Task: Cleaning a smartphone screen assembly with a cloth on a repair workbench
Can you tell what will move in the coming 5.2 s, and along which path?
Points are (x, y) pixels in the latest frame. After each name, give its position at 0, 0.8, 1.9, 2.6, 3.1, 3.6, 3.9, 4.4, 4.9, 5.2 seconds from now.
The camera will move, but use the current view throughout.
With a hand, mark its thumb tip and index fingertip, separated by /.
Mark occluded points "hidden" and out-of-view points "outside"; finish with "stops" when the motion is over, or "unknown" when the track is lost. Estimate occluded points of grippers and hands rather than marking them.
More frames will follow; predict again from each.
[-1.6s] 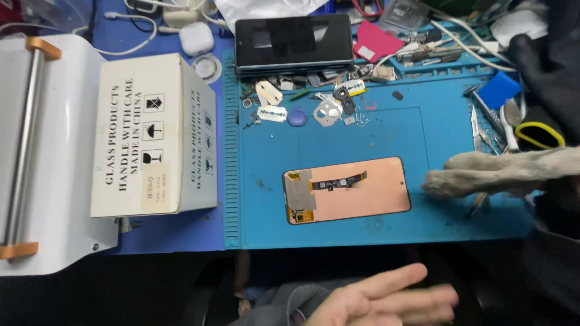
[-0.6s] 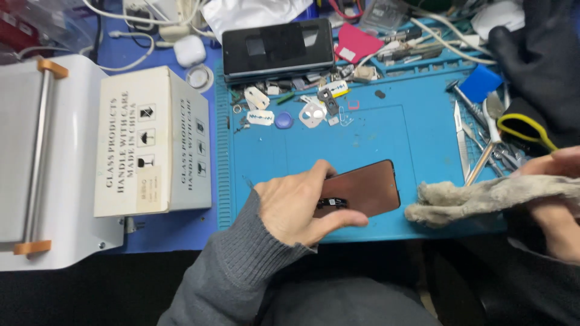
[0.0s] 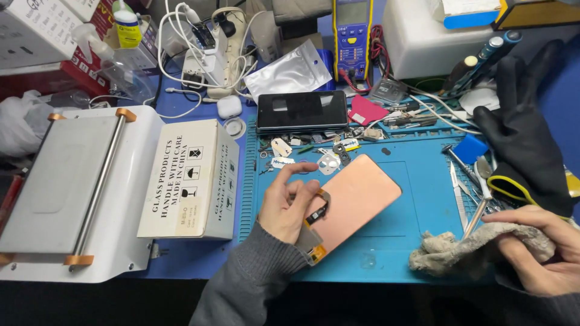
copper-backed phone screen assembly: (344, 206) (340, 224) (357, 231) stops
grey cleaning cloth: (476, 251) (459, 251) (479, 305) outside (382, 324) (310, 283) (348, 240) (367, 236) (349, 229) (344, 232)
left hand: (317, 179)/(318, 170) (385, 273)/(317, 226) (366, 272)/(330, 202) (380, 321)/(386, 313) (379, 307)/outside (312, 258)/(318, 209) (324, 253)/(312, 205) (338, 255)/(309, 194) (334, 252)/(315, 202) (335, 252)/(311, 197)
right hand: (501, 228)/(490, 217) (478, 232)/(464, 222) (505, 281)/(495, 299) outside outside/(377, 319) (316, 300)/(311, 282) (364, 256)/(348, 228) (378, 255)/(362, 230) (361, 244)/(352, 229) (348, 249)/(352, 242)

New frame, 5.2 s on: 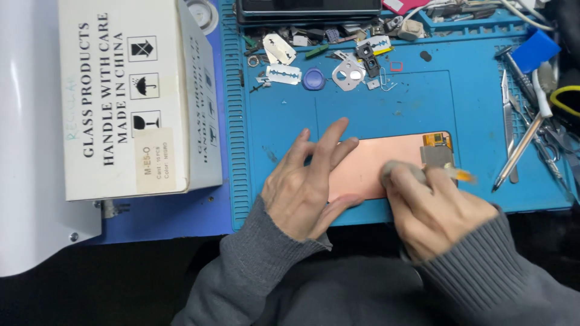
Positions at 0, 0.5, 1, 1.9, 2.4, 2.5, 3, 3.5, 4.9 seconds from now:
grey cleaning cloth: (391, 171) (387, 158) (382, 142) (376, 193) (353, 144) (354, 157) (349, 143) (335, 151) (346, 186)
left hand: (368, 195)/(342, 125) (369, 193)/(344, 129) (360, 191)/(348, 133) (367, 200)/(340, 126) (342, 199)/(314, 128) (343, 201)/(312, 124) (343, 203)/(316, 128) (339, 204)/(314, 138) (330, 232)/(339, 210)
right hand: (404, 193)/(399, 183) (403, 191)/(385, 154) (376, 159)/(384, 138) (384, 218)/(366, 189) (362, 166)/(352, 133) (365, 184)/(356, 151) (354, 162)/(346, 135) (347, 173)/(334, 155) (362, 213)/(338, 180)

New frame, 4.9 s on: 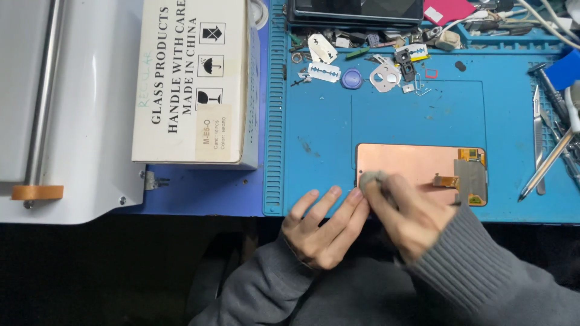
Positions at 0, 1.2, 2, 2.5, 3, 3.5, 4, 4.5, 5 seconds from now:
copper-backed phone screen assembly: (421, 175) (435, 177) (436, 175) (433, 176) (423, 174) (425, 172) stops
grey cleaning cloth: (373, 180) (366, 142) (373, 140) (372, 139) (369, 137) (368, 138) (373, 159) (367, 173) (382, 193)
left hand: (360, 219)/(368, 201) (366, 208)/(371, 205) (364, 210)/(370, 203) (369, 208)/(368, 204) (365, 212)/(367, 203) (358, 209)/(367, 203) (350, 219)/(353, 225) (351, 220)/(352, 225) (375, 192)/(381, 168)
right hand: (387, 208)/(366, 174) (361, 146)/(361, 133) (360, 157)/(368, 145) (361, 150)/(361, 135) (368, 150)/(364, 131) (373, 162)/(363, 133) (378, 180)/(363, 154) (390, 200)/(359, 172) (397, 218)/(366, 187)

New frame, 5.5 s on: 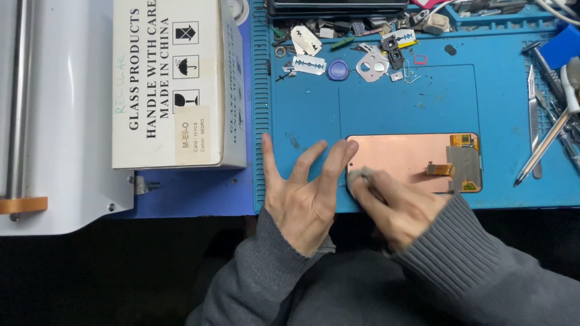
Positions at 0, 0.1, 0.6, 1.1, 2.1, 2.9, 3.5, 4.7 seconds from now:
copper-backed phone screen assembly: (413, 164) (416, 165) (416, 164) (419, 161) (419, 167) (419, 169) stops
grey cleaning cloth: (360, 177) (359, 175) (356, 167) (384, 181) (387, 148) (383, 185) (396, 182) (418, 187)
left hand: (337, 167)/(352, 141) (321, 175)/(353, 140) (320, 189)/(352, 141) (329, 181)/(357, 142) (340, 184)/(357, 168) (347, 181)/(355, 172) (338, 189)/(357, 174) (361, 195)/(359, 190)
right hand: (382, 201)/(353, 170) (370, 206)/(353, 171) (369, 187)/(349, 154) (399, 199)/(376, 176) (398, 179)/(387, 144) (394, 208)/(383, 186) (413, 198)/(406, 178) (403, 165)/(398, 143)

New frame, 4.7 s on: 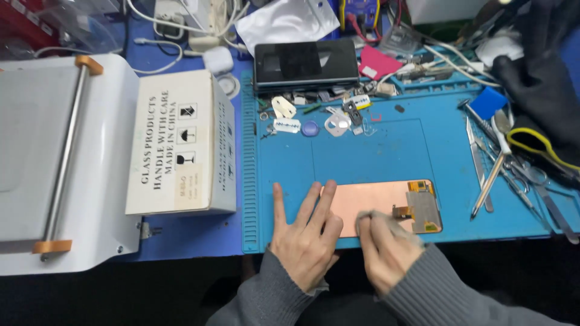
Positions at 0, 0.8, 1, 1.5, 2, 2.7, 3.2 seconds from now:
grey cleaning cloth: (381, 222) (373, 220) (386, 228) (390, 218) (398, 223) (395, 322) (502, 210)
left hand: (337, 232)/(331, 227) (331, 211)/(331, 229) (329, 212)/(330, 226) (331, 212)/(328, 228) (328, 214)/(329, 229) (337, 253)/(333, 230) (428, 243)/(405, 190)
right hand: (366, 203)/(361, 185) (374, 233)/(368, 212) (371, 218)/(384, 221) (380, 211)/(377, 206) (381, 226)/(378, 205) outside (515, 196)/(504, 187)

